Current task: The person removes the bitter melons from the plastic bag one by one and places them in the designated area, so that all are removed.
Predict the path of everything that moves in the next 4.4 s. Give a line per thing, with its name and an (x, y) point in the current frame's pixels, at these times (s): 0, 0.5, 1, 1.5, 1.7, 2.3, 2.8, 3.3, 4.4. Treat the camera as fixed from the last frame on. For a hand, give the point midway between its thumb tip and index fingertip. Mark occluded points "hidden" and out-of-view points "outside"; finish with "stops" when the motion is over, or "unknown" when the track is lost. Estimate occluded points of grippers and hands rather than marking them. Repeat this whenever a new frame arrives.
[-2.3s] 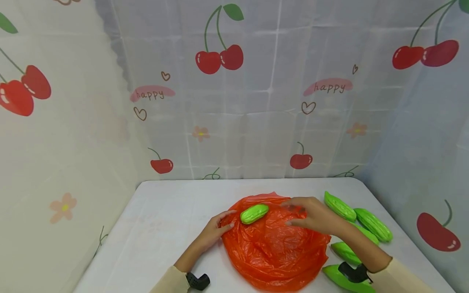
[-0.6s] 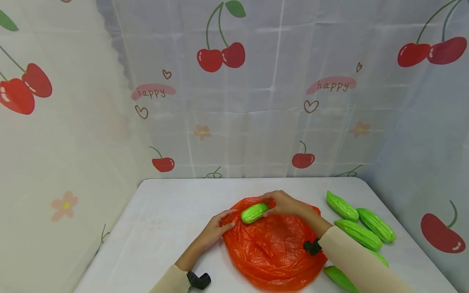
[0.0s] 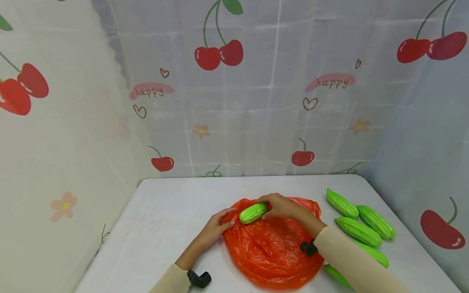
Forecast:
small green bitter melon: (254, 212) (253, 213) (254, 210) (261, 206) (266, 204) (277, 198) (288, 191) (299, 186) (306, 193)
right hand: (261, 211) (260, 212) (262, 209) (270, 207) (275, 206) (286, 202) (297, 195) (307, 191) (316, 198)

